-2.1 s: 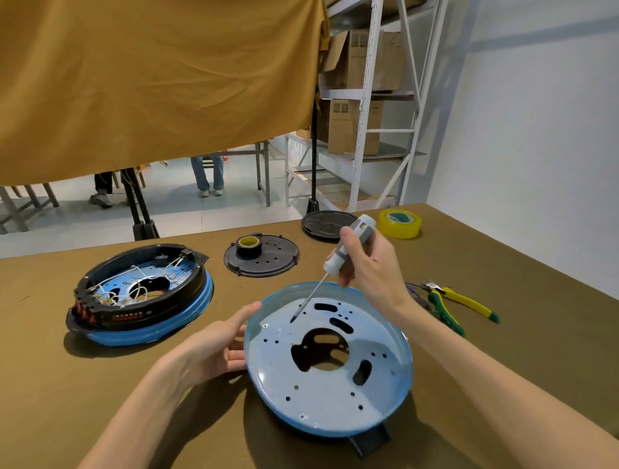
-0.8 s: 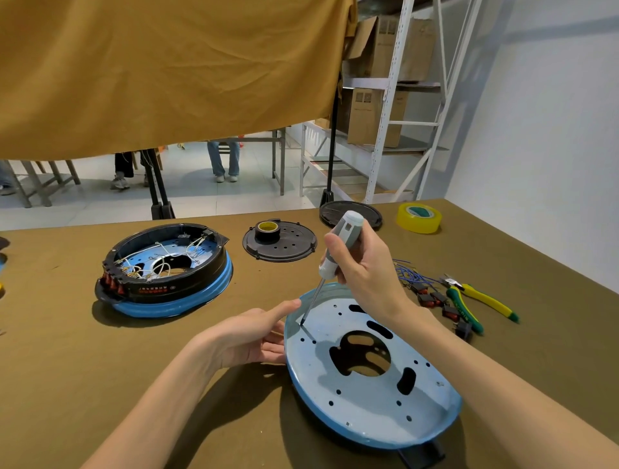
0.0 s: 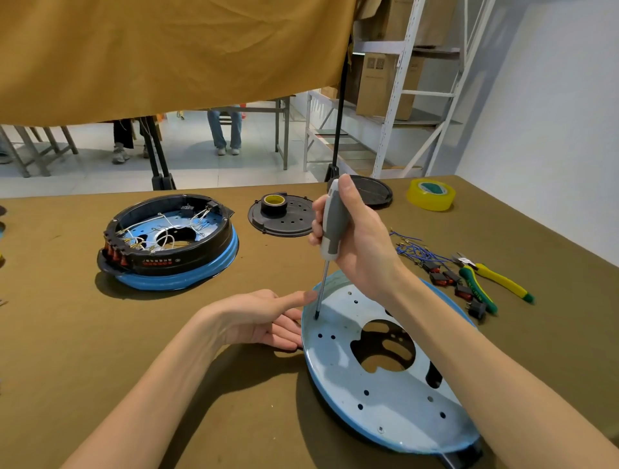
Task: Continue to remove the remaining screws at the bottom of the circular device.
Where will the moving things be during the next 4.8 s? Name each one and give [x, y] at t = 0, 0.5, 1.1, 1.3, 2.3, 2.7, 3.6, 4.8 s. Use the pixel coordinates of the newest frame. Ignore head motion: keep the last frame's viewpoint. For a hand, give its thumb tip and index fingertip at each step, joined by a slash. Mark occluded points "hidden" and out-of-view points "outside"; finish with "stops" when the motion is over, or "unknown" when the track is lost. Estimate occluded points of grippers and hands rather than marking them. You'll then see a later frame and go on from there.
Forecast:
gray-handled screwdriver: [330, 246] [326, 253] [332, 250] [334, 253] [332, 249] [329, 249] [335, 251] [346, 258]
long silver screw: [315, 319] [312, 321] [325, 318] [328, 316] [339, 314] stops
left hand: [319, 293]/[304, 321] [319, 295]/[300, 316] [320, 293]/[298, 314] [320, 293]/[299, 314] [320, 293]/[300, 316] [321, 296]/[296, 313] [322, 294]/[294, 307] [322, 294]/[293, 305]
right hand: [337, 180]/[310, 210] [333, 177]/[306, 221] [347, 172]/[310, 208] [332, 177]/[321, 224] [351, 179]/[315, 207] [340, 179]/[314, 207] [309, 231]/[333, 213] [310, 218]/[354, 207]

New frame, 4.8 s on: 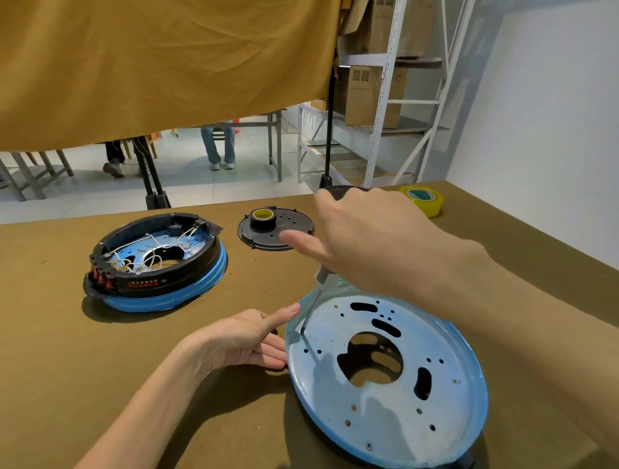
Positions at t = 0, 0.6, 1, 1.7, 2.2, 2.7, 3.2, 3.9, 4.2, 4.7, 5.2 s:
blue and black circular device with bare perforated plate: [386, 373] [387, 373] [386, 373] [386, 373] [385, 373] [385, 373] [386, 373] [386, 373] [387, 373] [386, 373] [375, 361]
gray-handled screwdriver: [324, 273] [314, 267] [314, 268] [314, 263] [308, 267] [311, 270] [307, 268] [309, 265] [308, 264] [309, 263] [356, 235]
long silver screw: [302, 335] [302, 334] [302, 334] [302, 334] [302, 334] [302, 336] [301, 336] [302, 335] [302, 334] [301, 333] [255, 304]
right hand: [285, 235]/[330, 222] [285, 245]/[308, 229] [279, 248]/[315, 236] [285, 246]/[305, 225] [268, 242]/[303, 222] [271, 245]/[308, 227] [283, 245]/[299, 231] [280, 250]/[300, 218] [308, 274]/[282, 234] [290, 268]/[289, 235] [355, 192]/[369, 211]

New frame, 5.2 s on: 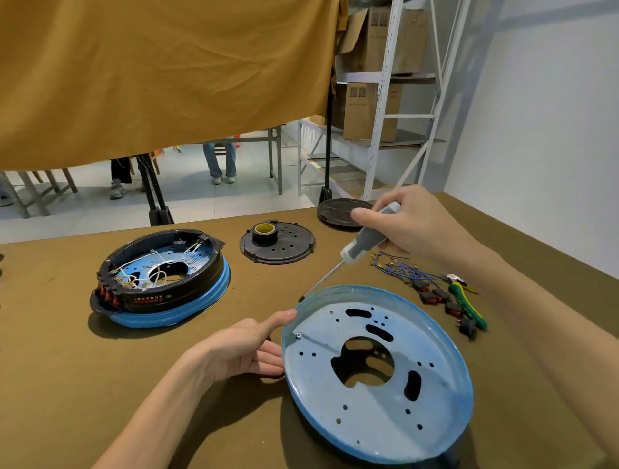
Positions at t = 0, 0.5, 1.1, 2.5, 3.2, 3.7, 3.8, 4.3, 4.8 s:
blue and black circular device with bare perforated plate: [377, 373] [303, 315] [315, 305] [342, 315] stops
gray-handled screwdriver: [354, 250] [410, 273] [420, 300] [428, 307] stops
left hand: [300, 316]/[286, 335] [241, 303]/[217, 315] [260, 305]/[235, 312] [277, 315]/[274, 334] [280, 320]/[260, 330] [280, 320]/[261, 333] [281, 320]/[260, 332] [282, 323]/[263, 333] [287, 325]/[261, 331]
right hand: [352, 208]/[367, 226] [401, 271]/[417, 277] [410, 295]/[421, 293] [291, 331]/[293, 334] [289, 335]/[294, 339] [290, 336]/[293, 339] [290, 335]/[297, 340] [299, 337]/[306, 340] [291, 325]/[308, 332]

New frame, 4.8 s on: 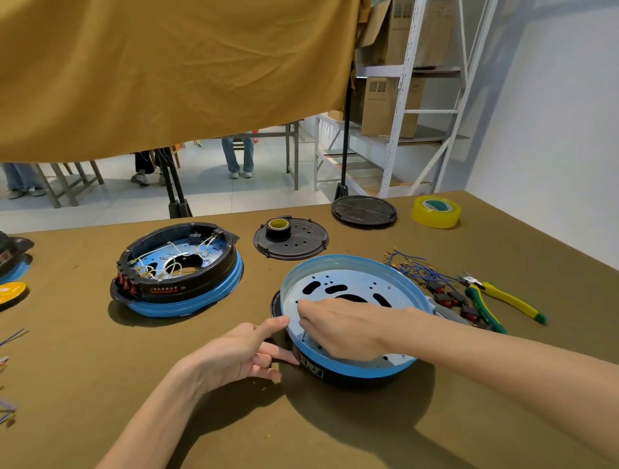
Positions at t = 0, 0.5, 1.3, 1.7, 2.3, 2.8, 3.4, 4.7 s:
blue and black circular device with bare perforated plate: [355, 317] [339, 308] [324, 291] [336, 287] [340, 281] [341, 294] [341, 294] [322, 306]
gray-handled screwdriver: [441, 309] [441, 309] [441, 309] [441, 309] [441, 309] [441, 309] [441, 309] [460, 259]
long silver screw: [304, 336] [350, 335] [418, 333] hidden hidden hidden [419, 334] [419, 334]
small square metal nut: hidden hidden hidden hidden [304, 334] [331, 333] hidden [440, 336]
left hand: [295, 321]/[271, 326] [277, 301]/[257, 317] [279, 299]/[266, 320] [300, 328]/[301, 325] [304, 343]/[304, 329] [327, 340]/[329, 331] [356, 343]/[356, 340] [330, 354]/[341, 349]
right hand: [300, 321]/[317, 329] [425, 271]/[426, 282] [426, 318]/[425, 307] [316, 332]/[317, 302] [322, 301]/[323, 286] [337, 329]/[329, 317] [424, 321]/[422, 318] [470, 207]/[452, 227]

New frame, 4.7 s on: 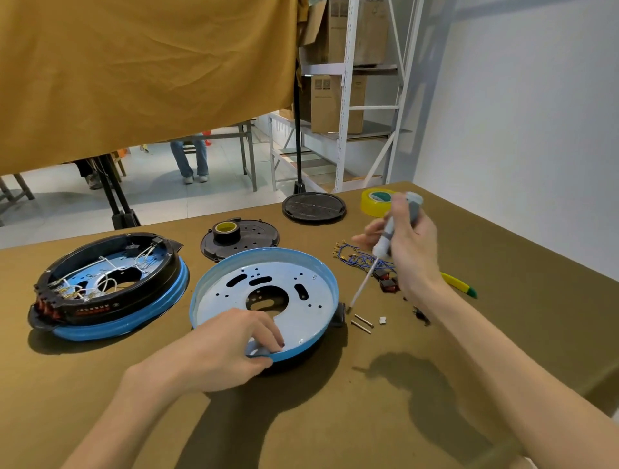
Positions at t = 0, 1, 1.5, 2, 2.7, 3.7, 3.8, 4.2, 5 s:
blue and black circular device with bare perforated plate: [264, 306] [261, 305] [268, 302] [267, 284] [297, 237] [270, 281] [275, 282] [289, 289] [282, 296]
gray-handled screwdriver: [383, 246] [293, 269] [339, 226] [331, 275] [373, 241] [298, 269] [314, 248] [264, 244] [235, 256]
left hand: [275, 353]/[287, 347] [293, 365]/[284, 357] [287, 351]/[282, 339] [264, 304]/[247, 280] [304, 247]/[300, 234] [245, 294]/[244, 319] [247, 300]/[245, 323] [240, 319]/[244, 334] [238, 314]/[248, 346]
right hand: [393, 196]/[380, 216] [285, 218]/[282, 237] [302, 206]/[301, 211] [299, 292]/[310, 281] [324, 218]/[333, 222] [265, 274]/[283, 283] [276, 234]/[285, 241] [258, 200]/[256, 216] [211, 230]/[217, 236]

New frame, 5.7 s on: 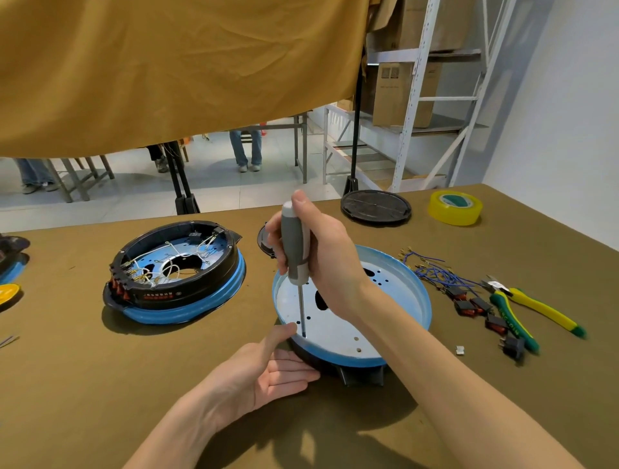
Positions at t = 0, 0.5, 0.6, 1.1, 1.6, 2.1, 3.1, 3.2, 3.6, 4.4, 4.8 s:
gray-handled screwdriver: [299, 268] [301, 265] [300, 265] [309, 266] [311, 266] [307, 265] stops
right hand: [292, 195]/[269, 234] [301, 185]/[267, 225] [298, 184]/[272, 225] [294, 192]/[290, 219] [306, 190]/[293, 216] [314, 189]/[287, 216] [304, 194]/[292, 213] [302, 196]/[292, 216] [309, 192]/[290, 216] stops

